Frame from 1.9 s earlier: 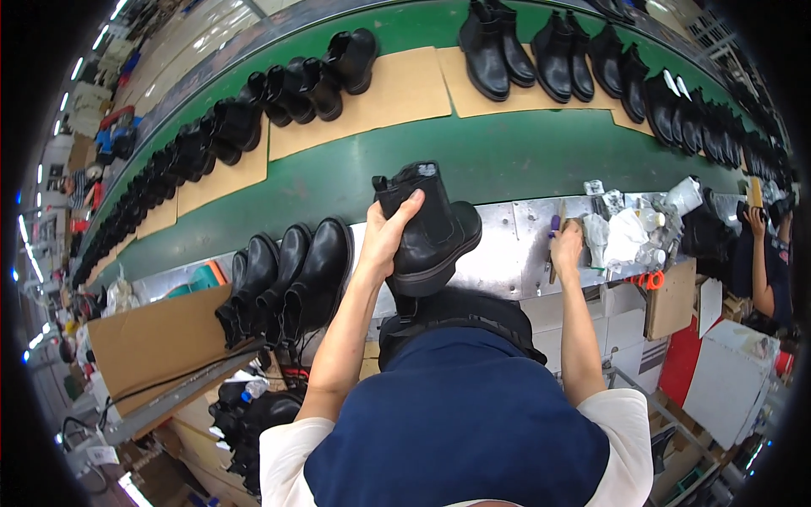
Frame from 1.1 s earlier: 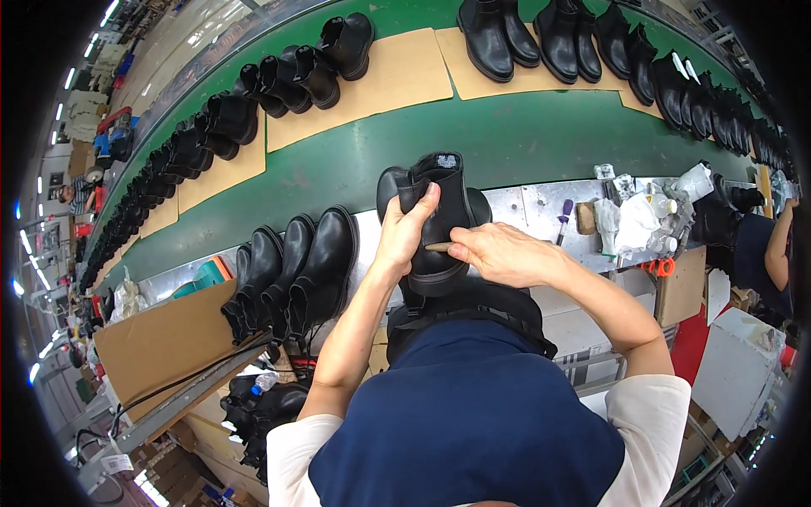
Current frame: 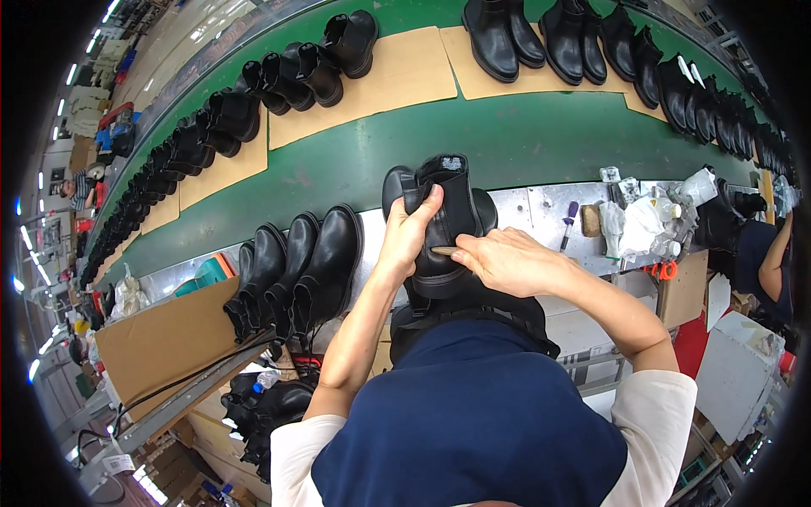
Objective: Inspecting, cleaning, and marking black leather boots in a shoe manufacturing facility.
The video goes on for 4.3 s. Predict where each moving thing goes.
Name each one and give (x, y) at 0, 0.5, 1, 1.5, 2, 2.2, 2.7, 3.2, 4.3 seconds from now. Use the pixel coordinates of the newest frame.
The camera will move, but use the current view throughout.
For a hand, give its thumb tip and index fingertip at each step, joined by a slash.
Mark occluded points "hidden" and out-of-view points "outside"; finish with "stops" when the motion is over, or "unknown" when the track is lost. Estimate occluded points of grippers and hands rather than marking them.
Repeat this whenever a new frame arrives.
black leather ankle boot: (446, 226) (446, 226) (478, 208) (471, 189) stops
black leather ankle boot: (397, 186) (397, 186) (397, 186) (403, 222) (376, 195) (373, 203) (388, 207) (393, 208) (399, 203)
thin wooden stick tool: (446, 251) (449, 250) (504, 212) (541, 207) (420, 196) (405, 191) (410, 194) (415, 199) (424, 193)
left hand: (438, 188)/(446, 197) (440, 186)/(449, 196) (491, 272)/(488, 230) (413, 267)/(408, 261) (350, 207)/(351, 197) (343, 217)/(355, 204) (356, 213)/(374, 203) (362, 217)/(378, 207) (368, 211)/(385, 200)
right hand: (460, 257)/(477, 258) (461, 255)/(479, 260) (512, 219)/(512, 221) (543, 223)/(553, 223) (426, 211)/(427, 217) (410, 203)/(417, 213) (417, 197)/(428, 213) (422, 205)/(433, 214) (432, 200)/(449, 213)

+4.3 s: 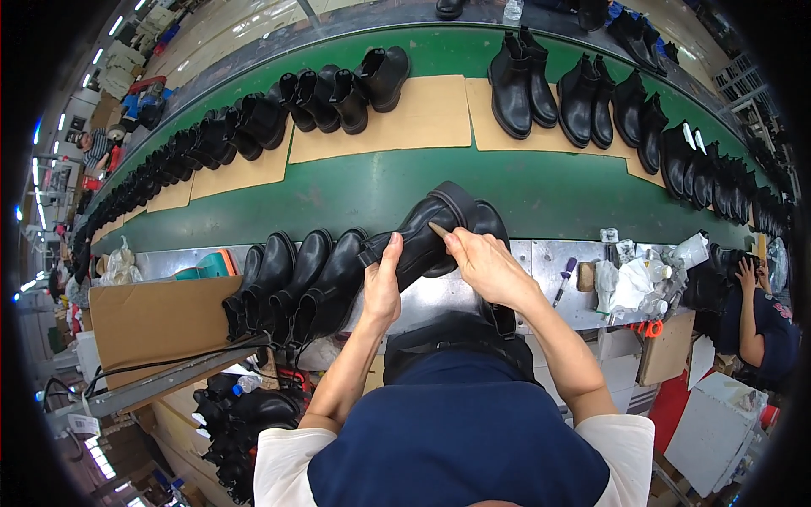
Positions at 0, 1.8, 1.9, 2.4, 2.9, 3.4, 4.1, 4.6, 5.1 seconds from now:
black leather ankle boot: (489, 228) (457, 96) (445, 85) stops
black leather ankle boot: (421, 234) (420, 87) (414, 79) (410, 85) stops
black leather ankle boot: (384, 79) (384, 79) (384, 79) (388, 73) (376, 94) stops
black leather ankle boot: (509, 89) (509, 89) (509, 89) (509, 89) (510, 112) (431, 263) (452, 269) (408, 279) (420, 239)
black leather ankle boot: (540, 82) (540, 82) (540, 82) (540, 82) (541, 102) (464, 218) (479, 228) (448, 242) (485, 226)
thin wooden stick tool: (440, 231) (535, 263) (532, 258) (538, 279) stops
left hand: (392, 237)/(407, 231) (436, 95)/(423, 101) (423, 78)/(415, 81) (375, 102)/(383, 93) (368, 159)/(358, 131) (426, 232)/(417, 215) (380, 249)/(419, 263) (402, 244)/(433, 249) (395, 221)/(436, 229)
right hand: (451, 237)/(462, 251) (526, 290)/(542, 268) (523, 288)/(541, 266) (522, 95)/(523, 59) (533, 118)/(535, 111) (496, 271)/(493, 263) (500, 249)/(490, 252) (508, 242)/(500, 219) (523, 217)/(506, 204)

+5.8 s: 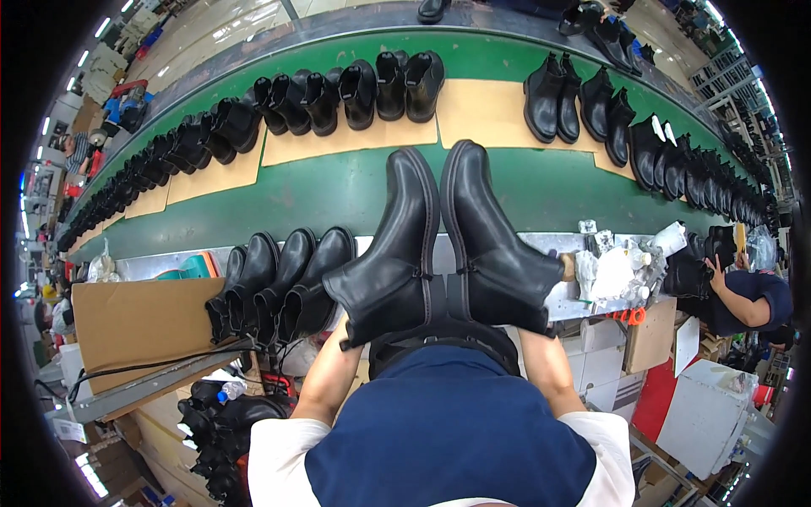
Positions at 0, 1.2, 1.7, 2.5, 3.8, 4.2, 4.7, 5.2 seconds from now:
black leather ankle boot: (390, 253) (401, 219) (401, 199) (397, 241) stops
black leather ankle boot: (492, 247) (470, 218) (452, 188) (456, 249) (512, 270) (560, 278) (572, 288) (557, 288)
white wiping cloth: (613, 273) (613, 273) (613, 273) (613, 273) (604, 277) (624, 317) (606, 357) (638, 308)
left hand: (377, 237)/(405, 231) (379, 202)/(392, 208) (379, 209)/(400, 217) (454, 168)/(428, 180) (516, 212)/(484, 195) (559, 226)/(532, 208) (580, 243)/(560, 219) (570, 247)/(549, 214)
right hand: (513, 231)/(481, 227) (497, 192)/(481, 197) (479, 191)/(464, 197) (473, 261)/(454, 230) (601, 271)/(603, 265) (634, 305)/(627, 307) (628, 341)/(621, 336) (633, 302)/(640, 314)

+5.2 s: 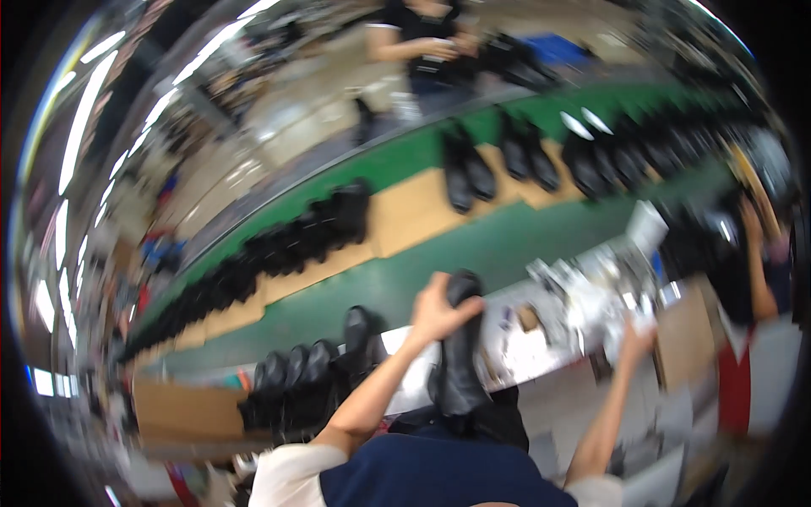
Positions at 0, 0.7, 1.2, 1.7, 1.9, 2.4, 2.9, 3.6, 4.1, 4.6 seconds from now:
black leather ankle boot: (460, 349) (456, 345) (442, 345) (441, 353) (443, 357) (448, 368) (446, 372) (437, 371) (417, 373) (415, 381)
white wiping cloth: (637, 317) (628, 367) (626, 348) (622, 312) (516, 332) (433, 316) (430, 328) (419, 340) (417, 312) (398, 321)
left hand: (479, 303)/(455, 281) (477, 302)/(451, 282) (428, 279)/(445, 275) (414, 267)/(462, 288) (424, 270)/(466, 290) (431, 278)/(454, 285) (430, 286)/(447, 289) (419, 289)/(444, 296) (391, 291)/(426, 297) (380, 296)/(413, 301)
right hand: (630, 313)/(647, 320) (621, 357)/(623, 349) (639, 332)/(642, 335) (616, 307)/(635, 303) (532, 331)/(536, 319) (461, 329)/(450, 317) (454, 337)/(440, 325) (443, 346)/(432, 339) (436, 337)/(425, 326) (410, 337)/(398, 324)

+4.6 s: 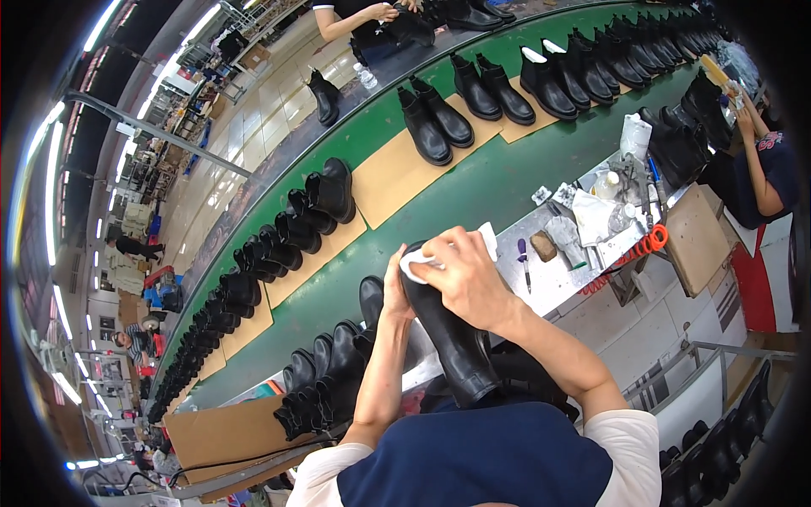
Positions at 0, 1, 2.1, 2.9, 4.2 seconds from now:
black leather ankle boot: (451, 330) (453, 315) (442, 304) (441, 295) (446, 294)
white wiping cloth: (421, 262) (452, 240) (506, 244) (532, 259) (532, 259)
white wiping cloth: (592, 217) (592, 217) (592, 217) (594, 214) (620, 183)
left hand: (394, 248)/(429, 245) (403, 247)/(430, 245) (398, 239)/(439, 237) (395, 231)/(435, 231) (398, 238)/(420, 232)
right hand: (437, 278)/(421, 267) (467, 265)/(449, 249) (508, 265)/(504, 243) (591, 215)/(598, 211) (607, 178)/(621, 176)

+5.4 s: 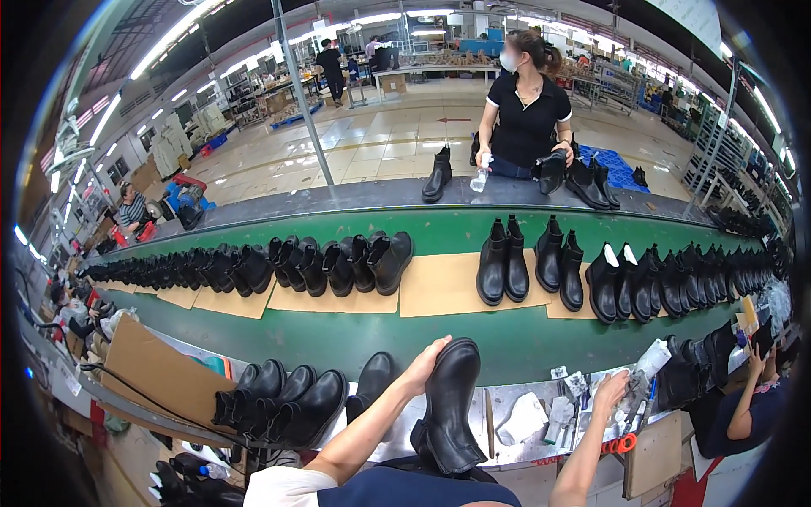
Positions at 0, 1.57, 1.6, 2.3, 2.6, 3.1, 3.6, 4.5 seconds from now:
black leather ankle boot: (450, 406) (460, 424) (460, 425) (449, 413) (450, 414) (451, 411) (459, 414) (466, 429)
white wiping cloth: (621, 380) (473, 390) (466, 394) (480, 383) (494, 379) (468, 392) (495, 370) (465, 380)
left hand: (443, 342)/(457, 344) (456, 340)/(473, 358) (455, 341)/(474, 360) (442, 336)/(476, 357) (443, 340)/(472, 356) (447, 338)/(478, 357) (451, 340)/(479, 355) (466, 342)/(489, 362)
right hand: (610, 378)/(622, 375) (482, 397)/(477, 387) (475, 402)/(468, 392) (479, 396)/(473, 382) (488, 393)/(483, 377) (479, 403)/(478, 402) (492, 393)/(488, 382) (486, 388)/(470, 376)

